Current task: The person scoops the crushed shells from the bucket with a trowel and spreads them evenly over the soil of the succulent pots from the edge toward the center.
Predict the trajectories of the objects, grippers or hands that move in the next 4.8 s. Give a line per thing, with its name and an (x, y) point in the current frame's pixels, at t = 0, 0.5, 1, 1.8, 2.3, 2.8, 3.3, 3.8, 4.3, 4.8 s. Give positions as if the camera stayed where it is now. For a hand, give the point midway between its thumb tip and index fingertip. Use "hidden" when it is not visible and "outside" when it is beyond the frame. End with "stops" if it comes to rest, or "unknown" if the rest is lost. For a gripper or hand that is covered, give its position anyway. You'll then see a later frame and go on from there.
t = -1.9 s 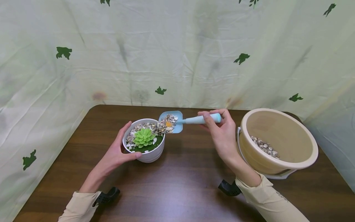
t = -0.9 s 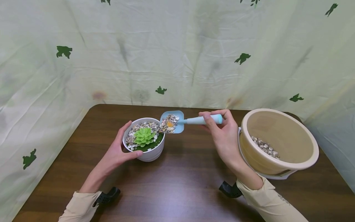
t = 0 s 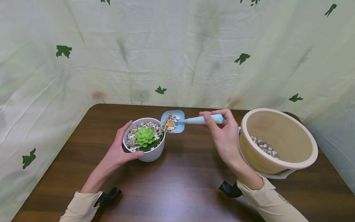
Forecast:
right hand: (202, 115) (201, 116) (201, 115) (200, 115) (198, 116) (196, 117) (196, 116) (194, 118) (190, 121) (190, 122)

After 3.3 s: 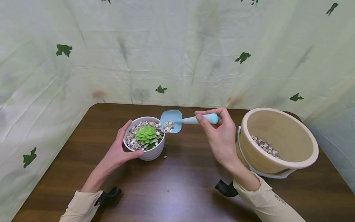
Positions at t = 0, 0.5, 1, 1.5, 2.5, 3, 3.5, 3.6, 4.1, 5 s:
light blue trowel: (185, 121) (184, 121) (182, 121) (183, 121) (182, 122) (180, 123) (179, 124) (179, 125) (179, 123) (215, 121)
left hand: (133, 135) (132, 135) (132, 136) (133, 136) (132, 135) (133, 136) (132, 136) (132, 136) (132, 136) (121, 167)
right hand: (196, 116) (194, 117) (190, 120) (190, 121) (189, 124) (185, 128) (184, 132) (184, 133) (188, 130) (237, 116)

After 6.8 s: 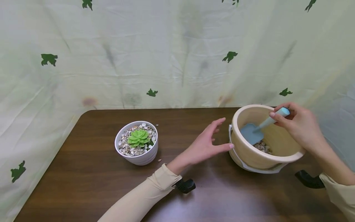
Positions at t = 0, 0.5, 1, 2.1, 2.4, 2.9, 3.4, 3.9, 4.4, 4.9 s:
light blue trowel: (263, 125) (259, 133) (266, 134) (280, 123) (266, 121) (245, 118) (232, 117) (215, 120) (195, 126) (181, 131)
left hand: (225, 131) (238, 129) (238, 130) (232, 132) (224, 138) (208, 153) (181, 170) (142, 176) (110, 159) (114, 142)
right hand: (266, 114) (260, 117) (275, 117) (304, 114) (291, 111) (272, 110) (258, 110) (239, 111) (218, 117) (201, 122)

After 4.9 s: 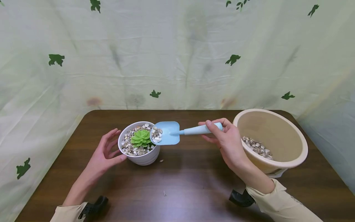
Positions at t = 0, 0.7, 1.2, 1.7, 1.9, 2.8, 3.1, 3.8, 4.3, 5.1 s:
light blue trowel: (184, 132) (181, 131) (181, 129) (181, 128) (182, 128) (178, 130) (176, 130) (175, 132) (188, 126) (259, 112)
left hand: (117, 141) (128, 138) stops
right hand: (204, 123) (197, 125) (195, 122) (193, 123) (193, 123) (186, 130) (183, 135) (186, 143) (207, 126) (289, 97)

